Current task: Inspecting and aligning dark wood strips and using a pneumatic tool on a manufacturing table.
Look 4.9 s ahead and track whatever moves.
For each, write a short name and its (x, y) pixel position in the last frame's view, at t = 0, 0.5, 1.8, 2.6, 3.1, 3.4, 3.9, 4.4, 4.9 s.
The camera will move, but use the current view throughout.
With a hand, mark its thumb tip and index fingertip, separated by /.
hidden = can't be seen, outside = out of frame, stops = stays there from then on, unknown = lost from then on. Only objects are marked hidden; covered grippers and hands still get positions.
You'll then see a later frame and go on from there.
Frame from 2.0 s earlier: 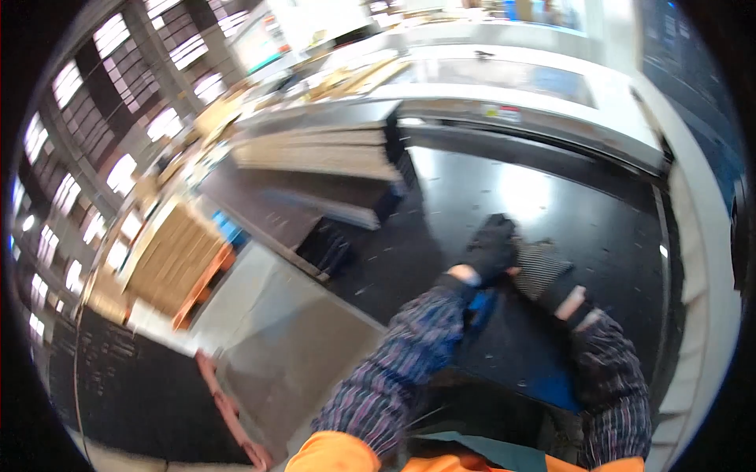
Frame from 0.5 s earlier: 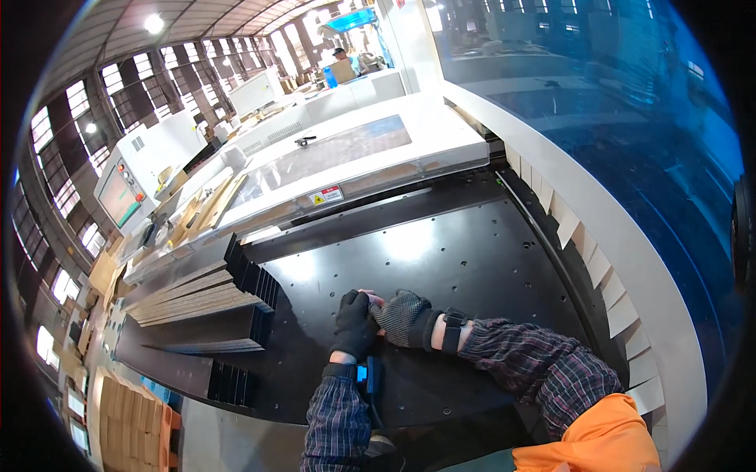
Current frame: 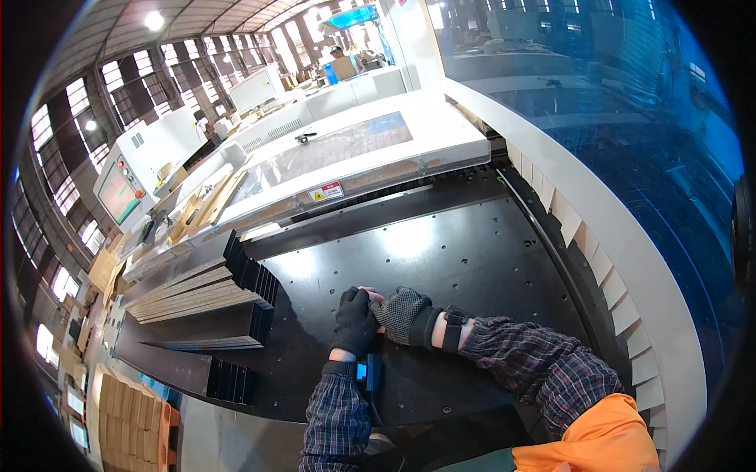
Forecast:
long dark wood strip: hidden hidden (333, 215) (311, 255) (350, 351) (352, 362) (305, 309) (154, 359) (157, 362)
left hand: (383, 310)/(378, 300) (383, 309)/(378, 299) (375, 305)/(376, 297) (370, 298)/(363, 284) (362, 330)/(358, 324) (402, 345)/(391, 333) (355, 320)/(326, 295) (151, 348)/(147, 350) (161, 352)/(151, 352)
right hand: (380, 328)/(376, 306) (382, 328)/(377, 308) (390, 262)/(392, 246) (385, 281)/(385, 255) (483, 382)/(497, 324) (519, 431)/(547, 373) (536, 422)/(561, 362) (228, 391)/(227, 342) (212, 391)/(193, 345)

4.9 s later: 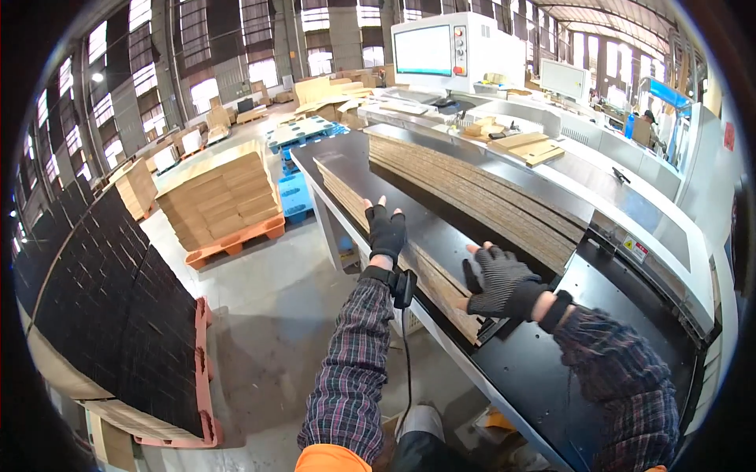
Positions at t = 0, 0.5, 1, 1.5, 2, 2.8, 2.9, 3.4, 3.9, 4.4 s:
long dark wood strip: (413, 222) (407, 231) (430, 229) stops
long dark wood strip: (443, 210) (443, 210) (473, 239) (535, 301) (591, 369) (605, 377) (610, 373) (649, 381) (622, 388) (627, 359)
left hand: (402, 210)/(384, 198) (370, 208)/(369, 202) (427, 354)/(417, 329) (526, 341)/(524, 326) (580, 364)/(576, 380) (602, 352)/(628, 329) (604, 349)/(634, 333) (636, 361)/(629, 372) (608, 386)/(594, 387) (609, 360)/(615, 345)
right hand: (464, 309)/(479, 251) (474, 282)/(486, 244) (528, 298)/(550, 274) (591, 384)/(619, 340) (632, 458)/(658, 426) outside outside unknown

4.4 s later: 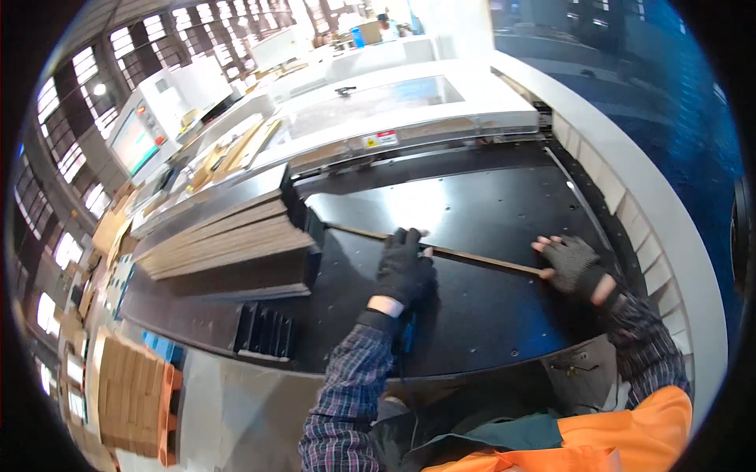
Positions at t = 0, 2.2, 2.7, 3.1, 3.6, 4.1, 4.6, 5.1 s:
long dark wood strip: (437, 240) (378, 169) (383, 166) (379, 162) (499, 147) stops
left hand: (425, 253)/(418, 238) (435, 264)/(429, 243) (444, 258)/(438, 236) (437, 242)/(432, 217) (232, 352)/(203, 343) (242, 332)/(236, 326) (435, 279)/(422, 250) (507, 274)/(502, 244)
right hand: (546, 276)/(539, 246) (432, 157)/(430, 149) (436, 154)/(432, 145) (404, 158)/(401, 152) (249, 288)/(237, 284) (239, 308)/(231, 299) (425, 263)/(400, 255) (504, 204)/(480, 216)

